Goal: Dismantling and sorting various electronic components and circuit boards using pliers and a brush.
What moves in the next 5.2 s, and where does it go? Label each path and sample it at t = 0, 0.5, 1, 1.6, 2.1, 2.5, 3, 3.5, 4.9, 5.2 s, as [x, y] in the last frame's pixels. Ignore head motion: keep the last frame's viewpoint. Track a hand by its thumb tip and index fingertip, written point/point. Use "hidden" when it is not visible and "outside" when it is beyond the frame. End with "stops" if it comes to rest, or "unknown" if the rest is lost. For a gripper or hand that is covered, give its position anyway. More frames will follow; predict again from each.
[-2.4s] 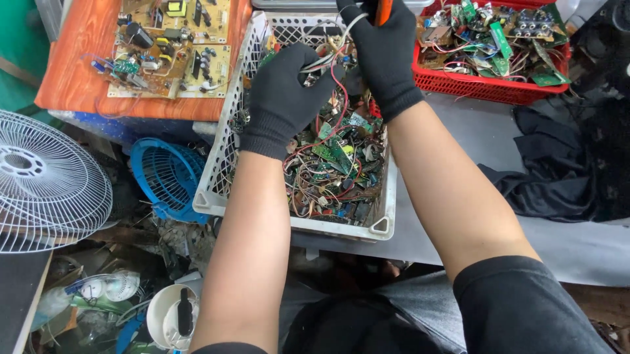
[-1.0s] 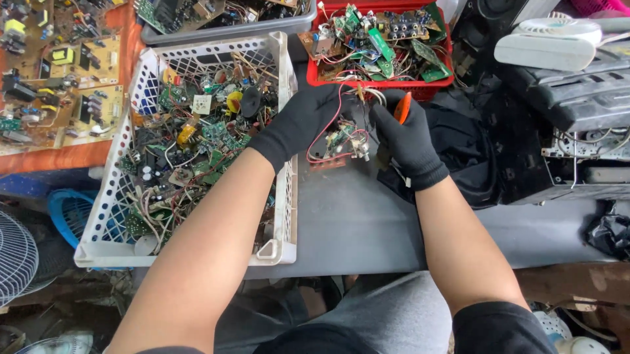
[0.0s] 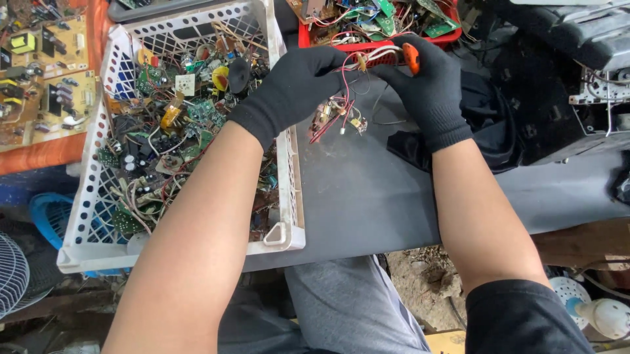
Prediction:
orange-handled paintbrush: [411, 63] [399, 88] [381, 95] [397, 83] [397, 98] [398, 96] [409, 111] [433, 60] [365, 94] [382, 84]
bundle of small circuit boards joined by wires: [346, 94] [340, 93] [350, 96] [351, 107] [353, 101] [354, 106] [341, 103] [338, 84] [342, 88] [354, 77]
left hand: [348, 71]/[346, 83] [344, 84]/[343, 78] [347, 115]/[353, 72] [353, 90]/[346, 89] [367, 93]/[349, 74] [355, 75]/[348, 90] [345, 47]/[321, 73] [337, 43]/[322, 60] [343, 59]/[348, 67] [354, 80]/[363, 59]
right hand: [374, 68]/[396, 39] [377, 80]/[373, 50] [351, 87]/[353, 60] [380, 62]/[377, 64] [397, 55]/[386, 58] [418, 46]/[387, 47] [433, 45]/[383, 97] [416, 48]/[429, 79] [362, 94]/[351, 52] [371, 78]/[369, 43]

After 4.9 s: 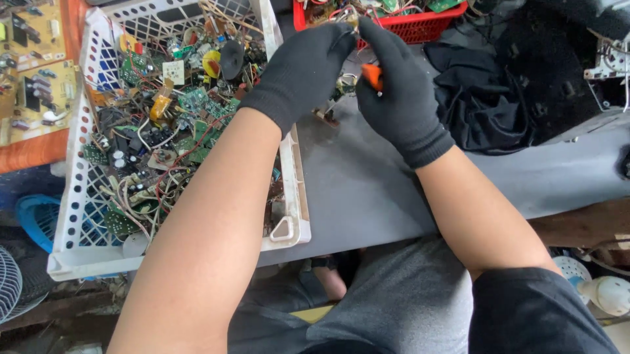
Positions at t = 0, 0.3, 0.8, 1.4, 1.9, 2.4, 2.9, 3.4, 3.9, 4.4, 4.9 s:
orange-handled paintbrush: [372, 77] [389, 66] [401, 78] [401, 62] [428, 49] [428, 54] [414, 53] [415, 54] [407, 49] [414, 50] [416, 49]
bundle of small circuit boards joined by wires: [346, 71] [359, 59] [358, 99] [356, 104] [368, 95] [364, 83] [358, 82] [353, 90] [355, 93] [361, 92] [361, 89]
left hand: [348, 39]/[352, 48] [360, 61]/[368, 39] [377, 70]/[362, 93] [372, 72]/[351, 87] [370, 102]/[368, 81] [363, 69]/[368, 49] [357, 66]/[345, 61] [337, 67]/[355, 66] [368, 64]/[360, 71] [367, 80]/[357, 87] [369, 72]/[351, 88]
right hand: [369, 77]/[358, 29] [377, 60]/[375, 21] [371, 73]/[360, 54] [377, 54]/[366, 61] [404, 33]/[390, 51] [419, 21]/[405, 40] [399, 28]/[400, 60] [398, 32]/[393, 58] [382, 40]/[378, 53] [395, 32]/[391, 47] [396, 30]/[389, 43]

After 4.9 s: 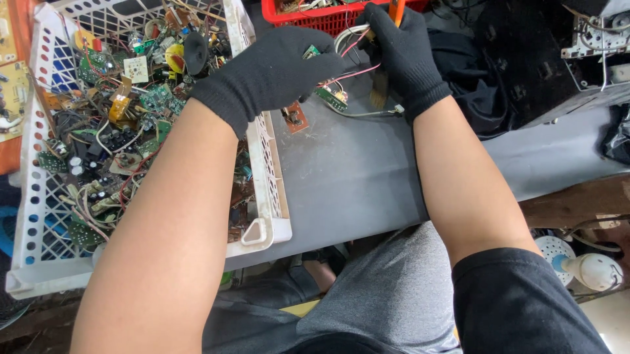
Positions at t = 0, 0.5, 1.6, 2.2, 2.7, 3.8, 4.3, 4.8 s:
orange-handled paintbrush: [392, 31] [388, 31] [384, 41] [372, 45] [382, 40] [380, 41] [366, 49] [365, 45]
bundle of small circuit boards joined by wires: [335, 77] [334, 72] [331, 74] [322, 66] [323, 51] [323, 47] stops
left hand: [340, 59]/[322, 77] [334, 54]/[316, 2] [322, 22]/[318, 33] outside/[302, 4] [308, 10]/[307, 0] [315, 48]/[302, 38] [306, 47]/[305, 25] [296, 48]/[297, 37]
right hand: [369, 11]/[363, 26] [361, 18]/[347, 12] [360, 32]/[347, 17] [332, 60]/[332, 39] [338, 38]/[352, 15] [339, 39]/[344, 43] [327, 59]/[336, 54] [325, 58]/[332, 57]

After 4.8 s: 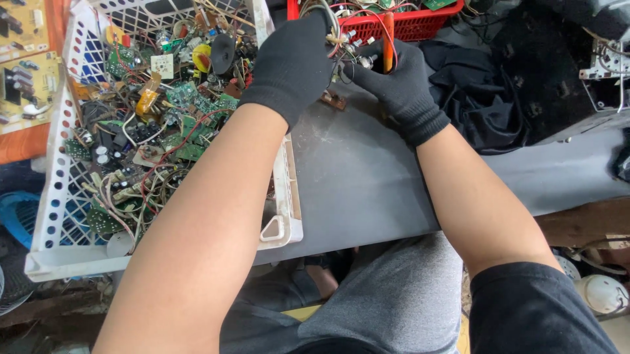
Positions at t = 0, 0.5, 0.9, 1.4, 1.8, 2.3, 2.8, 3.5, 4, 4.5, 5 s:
orange-handled paintbrush: [388, 55] [394, 50] [389, 50] [390, 55] [380, 59] [388, 59] [402, 51] [392, 51] [398, 55] [406, 54] [399, 54]
bundle of small circuit boards joined by wires: [346, 53] [344, 58] [347, 61] [343, 56] [339, 61] [340, 63] [357, 73] [352, 83] [356, 88] [366, 91] [366, 86]
left hand: [319, 55]/[321, 44] [319, 60]/[328, 54] [333, 73]/[340, 50] [312, 55]/[322, 54] [315, 49]/[325, 39] [313, 51]/[324, 48] [340, 70]/[334, 52] [344, 47]/[345, 37] [351, 78]/[336, 66] [365, 111]/[334, 71] [366, 81]/[341, 58]
right hand: [348, 65]/[355, 65] [355, 50]/[363, 64] [355, 55]/[365, 69] [358, 67]/[365, 76] [354, 80]/[370, 87] [358, 81]/[356, 64] [388, 64]/[388, 79] [375, 52]/[371, 74] [375, 52]/[369, 61] [390, 42]/[379, 66] [370, 64]/[357, 64]

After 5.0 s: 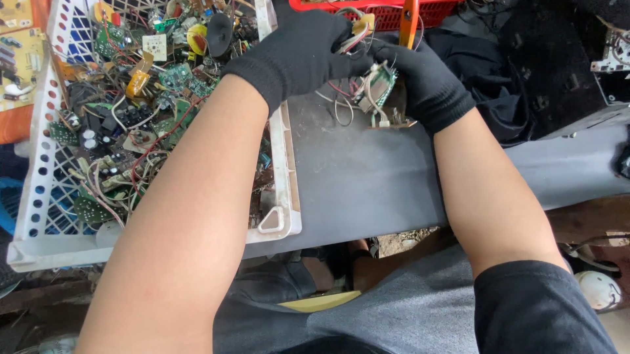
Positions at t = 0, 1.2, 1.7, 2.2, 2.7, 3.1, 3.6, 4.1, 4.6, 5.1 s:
orange-handled paintbrush: [407, 41] [392, 44] [401, 53] [419, 40] [409, 44] [401, 53] [433, 37] [401, 46] [410, 40] [415, 41]
bundle of small circuit boards joined by wires: [370, 75] [359, 56] [361, 61] [369, 55] [362, 54] [360, 60] [368, 45] [362, 19] [367, 31] [360, 29]
left hand: [371, 69]/[345, 44] [350, 42]/[360, 14] [361, 42]/[370, 15] [362, 47]/[361, 30] [341, 41]/[339, 45] [350, 53]/[337, 53] [352, 28]/[334, 41] [334, 12]/[330, 31] [370, 22]/[372, 2] [362, 16]/[331, 36]
right hand: [376, 51]/[362, 51] [364, 47]/[365, 51] [364, 61]/[381, 71] [375, 35]/[380, 23] [368, 38]/[369, 39] [366, 49]/[365, 49] [423, 13]/outside [387, 28]/[370, 56] [388, 25]/[386, 46] [395, 32]/outside

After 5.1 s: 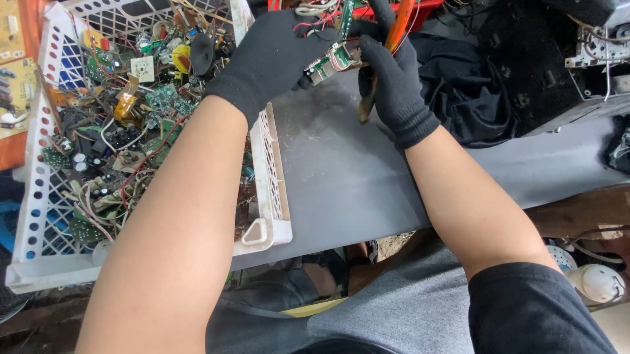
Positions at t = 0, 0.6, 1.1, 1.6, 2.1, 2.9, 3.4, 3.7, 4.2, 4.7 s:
orange-handled paintbrush: [389, 49] [396, 46] [375, 44] [362, 66] [392, 47] [430, 31] [451, 21] [436, 32] [393, 43] [377, 44]
bundle of small circuit boards joined by wires: [335, 41] [339, 37] [337, 42] [323, 60] [323, 66] [320, 61] [320, 66] [324, 82] [327, 83] [320, 89]
left hand: [334, 30]/[307, 50] [334, 47]/[309, 43] [337, 67]/outside [315, 71]/[313, 7] [300, 73]/[310, 48] [341, 64]/[313, 1] [341, 66]/[313, 5] [334, 105]/[315, 64] [339, 114]/[328, 63] [329, 114]/[318, 71]
right hand: [368, 41]/outside [361, 33]/[378, 7] [336, 48]/[360, 13] [327, 85]/[335, 40] [370, 35]/[363, 22] [458, 8]/[433, 8] [490, 9]/[456, 10] [454, 1]/[428, 11] [414, 11]/[400, 26] [391, 22]/[381, 26]

